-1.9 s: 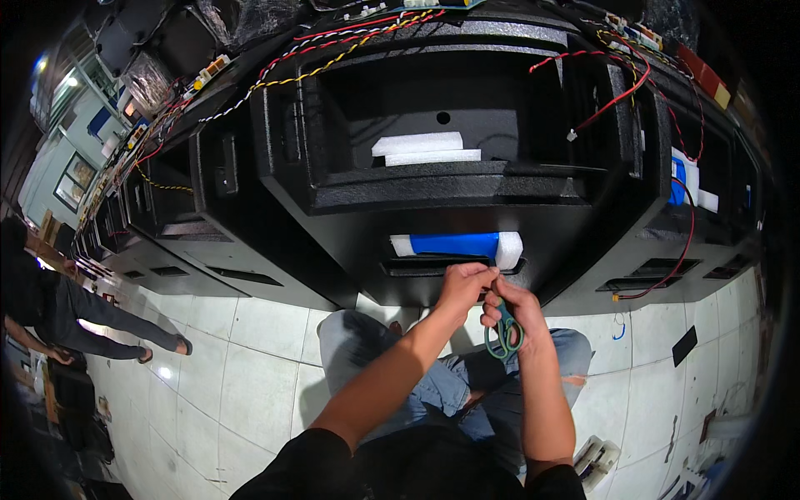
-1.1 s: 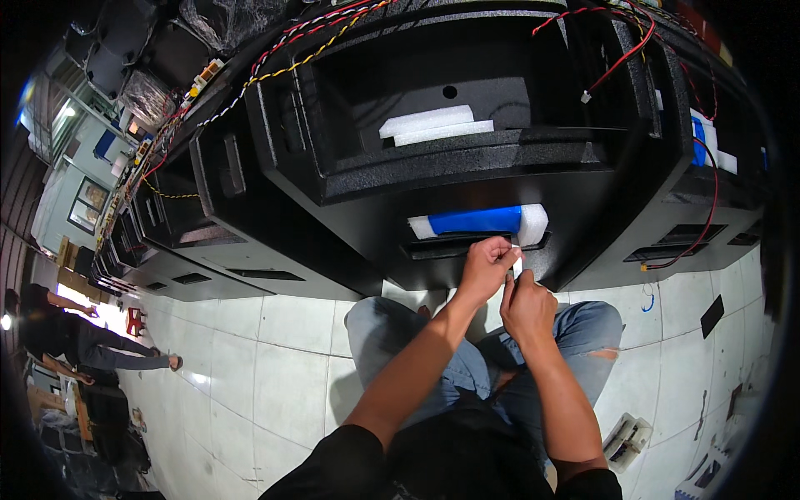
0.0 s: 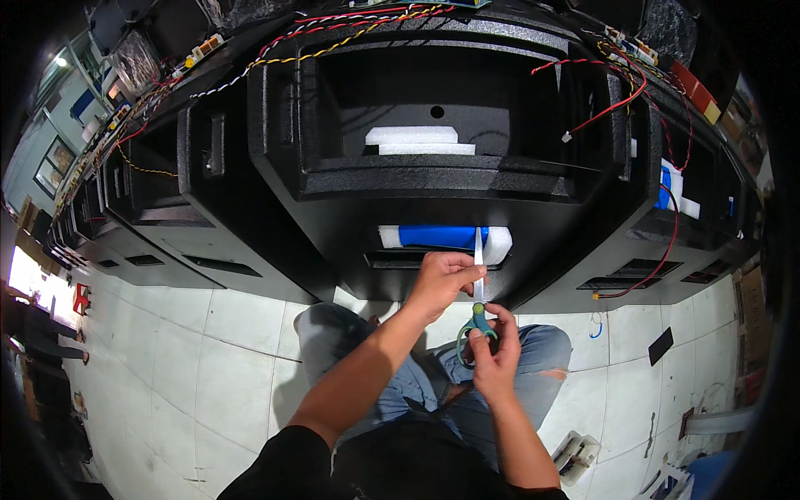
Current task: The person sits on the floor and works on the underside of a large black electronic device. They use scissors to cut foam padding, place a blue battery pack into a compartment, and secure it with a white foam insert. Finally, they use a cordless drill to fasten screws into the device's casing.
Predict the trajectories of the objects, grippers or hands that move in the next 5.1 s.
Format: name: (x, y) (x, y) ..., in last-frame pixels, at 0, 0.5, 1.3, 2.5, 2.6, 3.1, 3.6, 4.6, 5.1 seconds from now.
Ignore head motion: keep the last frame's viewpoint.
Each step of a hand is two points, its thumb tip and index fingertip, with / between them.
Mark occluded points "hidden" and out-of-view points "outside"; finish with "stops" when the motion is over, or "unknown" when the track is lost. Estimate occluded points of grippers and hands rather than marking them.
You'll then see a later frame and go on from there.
green-handled scissors: (479, 307) (476, 293) (474, 278) (497, 282) (493, 292) (493, 305) (474, 292) (523, 283) (499, 290)
left hand: (483, 268)/(484, 269) (482, 246)/(484, 252) (483, 271)/(491, 258) (478, 272)/(467, 252) (470, 275)/(472, 248) (469, 262)/(476, 238) (468, 270)/(473, 238) (509, 266)/(514, 248) (500, 278)/(487, 256)
right hand: (474, 332)/(486, 308) (452, 340)/(471, 300) (452, 282)/(464, 264) (480, 296)/(491, 280) (474, 311)/(487, 296) (475, 319)/(485, 306) (468, 308)/(462, 283) (502, 302)/(521, 271) (489, 324)/(491, 291)

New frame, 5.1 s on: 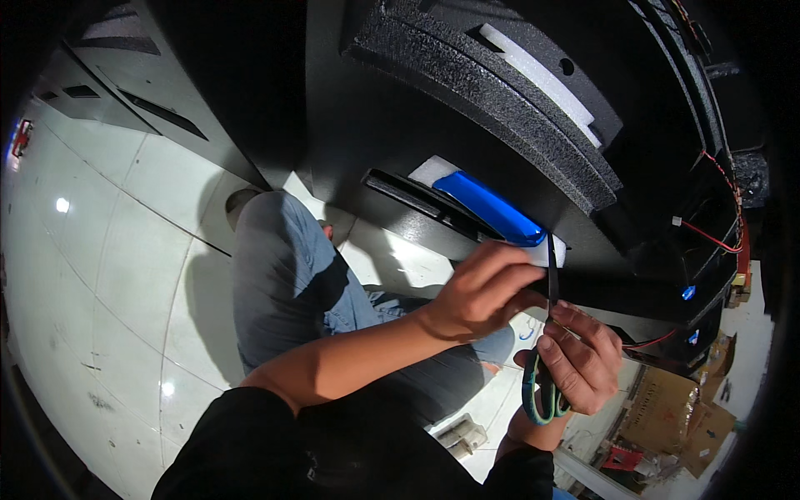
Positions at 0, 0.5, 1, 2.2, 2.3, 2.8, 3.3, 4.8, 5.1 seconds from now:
green-handled scissors: (549, 335) (610, 282) (635, 318) (656, 435) (654, 426) (539, 418) (485, 411) (447, 452) (447, 452)
blue battery pack: (490, 209) (490, 209) (493, 210) (488, 207) (486, 199) (489, 203) (477, 189) (495, 207) (506, 218)
left hand: (529, 295)/(540, 272) (509, 281)/(498, 258) (541, 237)/(521, 232) (531, 220)/(508, 217) (526, 210)/(503, 211) (525, 220)/(503, 218) (522, 206)/(495, 200) (593, 171)/(585, 136) (607, 184)/(593, 143)
right hand: (514, 360)/(545, 337) (637, 309)/(646, 269) (630, 260)/(640, 240) (642, 232)/(646, 235) (641, 221)/(646, 228) (542, 415)/(541, 416) (484, 403)/(487, 408) (550, 221)/(509, 207) (547, 224)/(512, 219)

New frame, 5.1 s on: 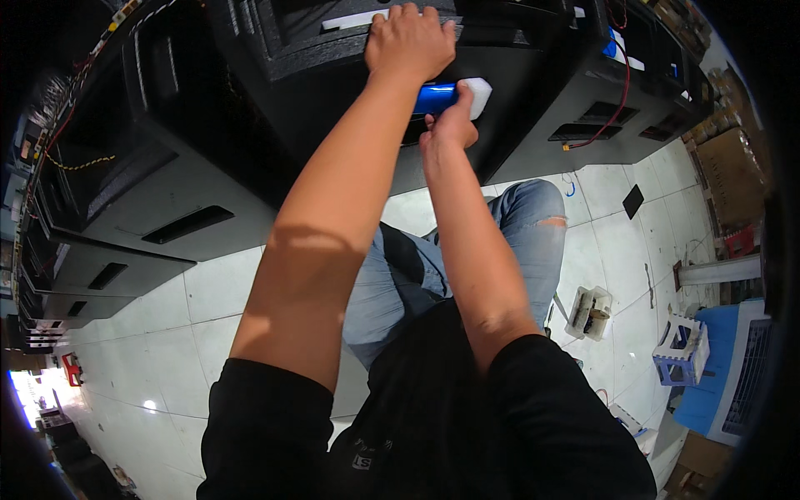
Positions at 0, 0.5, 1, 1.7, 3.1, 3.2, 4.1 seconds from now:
blue battery pack: (428, 99) (482, 108) (470, 98) (424, 102) (420, 106) (414, 102) (403, 112)
left hand: (450, 25)/(424, 17) (522, 54)/(497, 31) (503, 49)/(461, 17) (484, 51)/(454, 28) (470, 55)/(423, 22) (464, 51)/(418, 16) (430, 112)/(428, 123)
right hand: (462, 83)/(445, 102) (516, 108)/(512, 115) (469, 110)/(486, 104) (485, 117)/(485, 105) (454, 109)/(457, 126) (445, 114)/(451, 129) (446, 145)/(451, 132)

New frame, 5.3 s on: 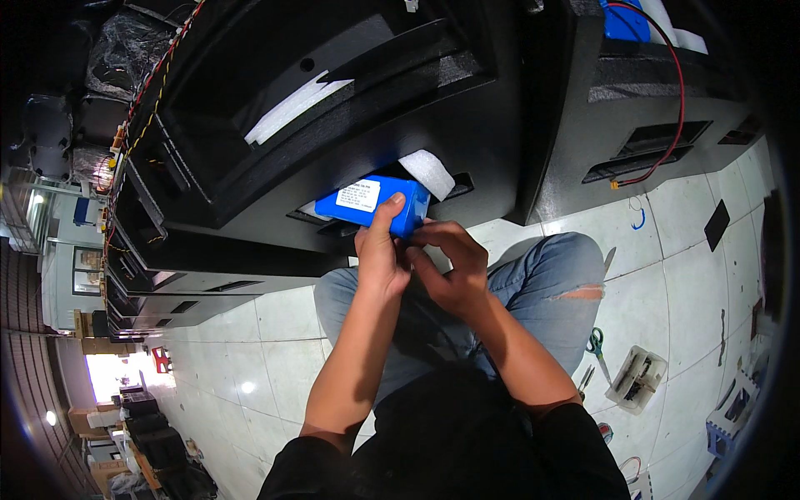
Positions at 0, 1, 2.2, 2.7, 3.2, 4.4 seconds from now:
blue battery pack: (372, 204) (371, 226) (371, 219) (368, 211) (362, 209) (352, 196)
small white foam pad: (428, 174) (421, 172) (412, 175) (403, 175) stops
left hand: (395, 197)/(400, 199) (383, 229)/(396, 224) (376, 214)/(395, 213) (374, 210)/(390, 201) (372, 265)/(362, 259) (362, 150)/(309, 100)
right hand: (415, 251)/(417, 238) (414, 180)/(444, 183) (424, 190)/(451, 180) (410, 256)/(416, 203) (406, 252)/(411, 212) (396, 200)/(400, 169)

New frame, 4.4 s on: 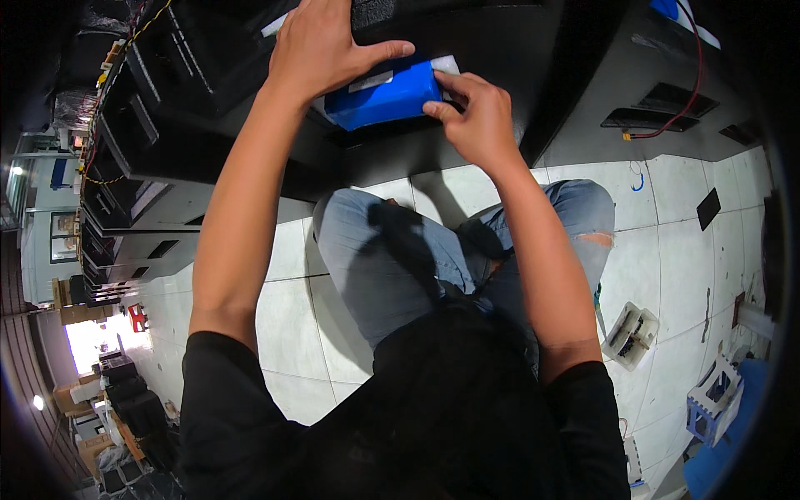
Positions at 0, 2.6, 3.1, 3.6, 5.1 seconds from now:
blue battery pack: (384, 95) (377, 107) (385, 103) (378, 94) (319, 106)
right hand: (429, 107)/(435, 78) (399, 91)/(388, 88) (439, 71)/(430, 72) (436, 74)/(418, 81) (361, 88)/(300, 29)

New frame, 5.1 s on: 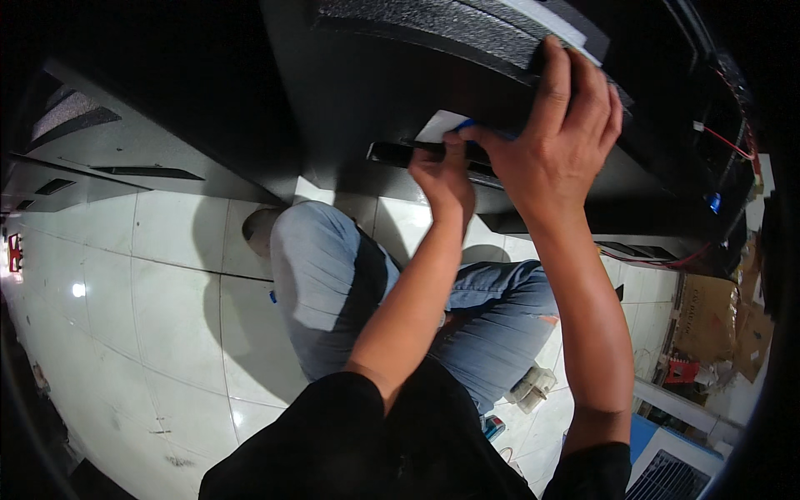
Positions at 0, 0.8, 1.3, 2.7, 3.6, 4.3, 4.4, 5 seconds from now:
blue battery pack: (468, 127) (495, 147) (553, 158) (509, 142) stops
rectangular white foam sheet: (550, 18) (550, 18) (550, 18) (550, 18) (549, 12) outside (468, 99) (491, 225)
left hand: (453, 125)/(454, 131) (534, 169)/(527, 160) (511, 211)/(512, 181) (480, 161)/(500, 132) (526, 28)/(553, 28) (496, 36)/outside (457, 147)/(425, 90) (444, 275)/(426, 249)
right hand: (484, 123)/(545, 36) (573, 154)/(615, 92) (556, 143)/(606, 88) (505, 140)/(493, 145) (473, 268)/(472, 267) (466, 265)/(466, 266) (468, 266)/(468, 267) (505, 256)/(504, 239)

